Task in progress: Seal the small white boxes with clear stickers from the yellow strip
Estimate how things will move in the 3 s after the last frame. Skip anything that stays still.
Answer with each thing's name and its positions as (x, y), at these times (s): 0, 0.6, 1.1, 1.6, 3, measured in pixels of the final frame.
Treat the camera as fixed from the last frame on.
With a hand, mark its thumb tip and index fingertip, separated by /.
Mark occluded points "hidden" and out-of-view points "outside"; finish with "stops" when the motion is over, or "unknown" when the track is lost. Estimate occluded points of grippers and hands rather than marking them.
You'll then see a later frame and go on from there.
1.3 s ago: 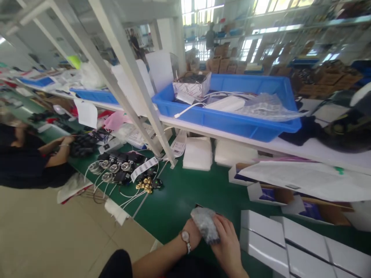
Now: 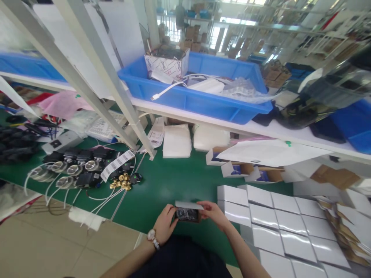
small white cardboard box: (188, 212) (185, 212) (181, 213) (183, 212) (222, 240)
left hand: (174, 217)/(178, 210) (172, 216)/(181, 211) (166, 214)/(172, 217) (173, 213)/(185, 202) (203, 237)/(215, 224)
right hand: (200, 209)/(198, 204) (192, 210)/(194, 210) (182, 235)/(179, 215) (183, 224)/(185, 203) (229, 255)/(226, 232)

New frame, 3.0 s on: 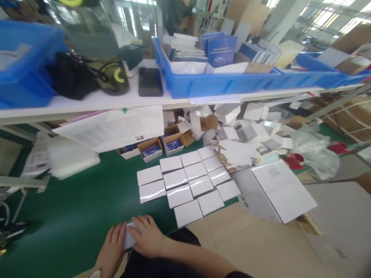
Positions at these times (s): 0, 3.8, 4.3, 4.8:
small white cardboard box: (131, 235) (157, 212) stops
left hand: (122, 243)/(129, 222) (225, 262)/(225, 263) unknown

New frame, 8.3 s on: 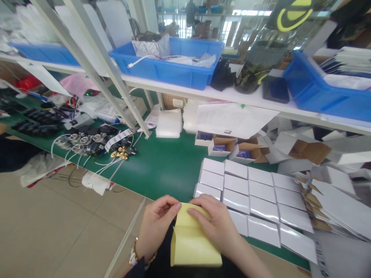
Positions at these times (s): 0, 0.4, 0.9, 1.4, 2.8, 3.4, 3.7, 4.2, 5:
small white cardboard box: (208, 192) (208, 192) (208, 192) (208, 192) (200, 192) stops
short curled yellow sticker strip: (192, 239) (188, 242) (187, 235) (166, 154) stops
left hand: (181, 204)/(181, 210) (182, 206)/(183, 215) (178, 199)/(178, 206) (178, 177)/(175, 174) (195, 198)/(197, 196) (192, 199)/(195, 199) stops
right hand: (190, 208)/(188, 209) (191, 210)/(185, 208) (195, 209)/(193, 213) (229, 201)/(229, 203) (201, 198)/(201, 199) stops

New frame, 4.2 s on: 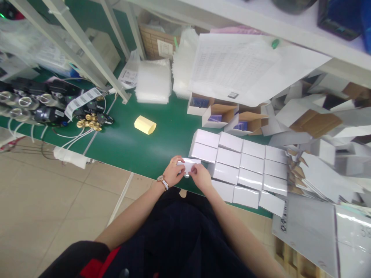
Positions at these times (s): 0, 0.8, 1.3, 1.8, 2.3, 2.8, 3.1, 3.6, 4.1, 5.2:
left hand: (184, 172)/(183, 174) (183, 173)/(183, 173) (182, 173)/(183, 173) (182, 173)/(183, 173) (181, 173)/(183, 173) (182, 174)/(183, 172) (182, 173)/(183, 172) (181, 174)/(182, 173) (181, 174)/(182, 173) (187, 175)/(187, 165)

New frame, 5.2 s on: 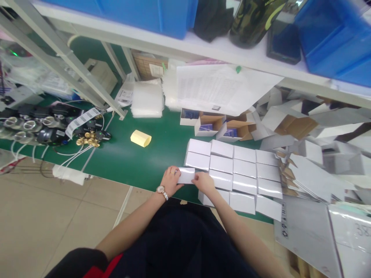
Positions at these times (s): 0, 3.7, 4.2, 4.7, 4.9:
small white cardboard box: (186, 175) hidden hidden (158, 142) (158, 142)
right hand: (193, 180)/(194, 182) outside unknown

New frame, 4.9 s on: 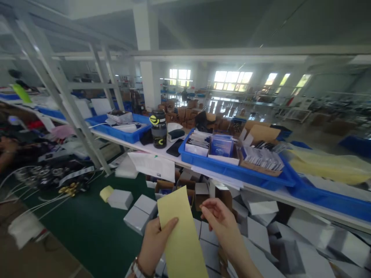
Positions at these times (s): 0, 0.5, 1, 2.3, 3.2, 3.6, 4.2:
long yellow sticker strip: (181, 234) (150, 232) (90, 240) (66, 236) (60, 240) (66, 238) (67, 240)
left hand: (180, 219)/(180, 224) (137, 218)/(141, 229) (99, 212)/(104, 225) (63, 232)/(69, 228) (68, 222)/(67, 234) (68, 214)/(76, 226) (86, 209)/(84, 213)
right hand: (202, 209)/(203, 209) (164, 222)/(166, 226) (109, 249)/(97, 238) (64, 241)/(64, 236) (73, 229)/(75, 239) (86, 220)/(87, 231) (101, 211)/(99, 216)

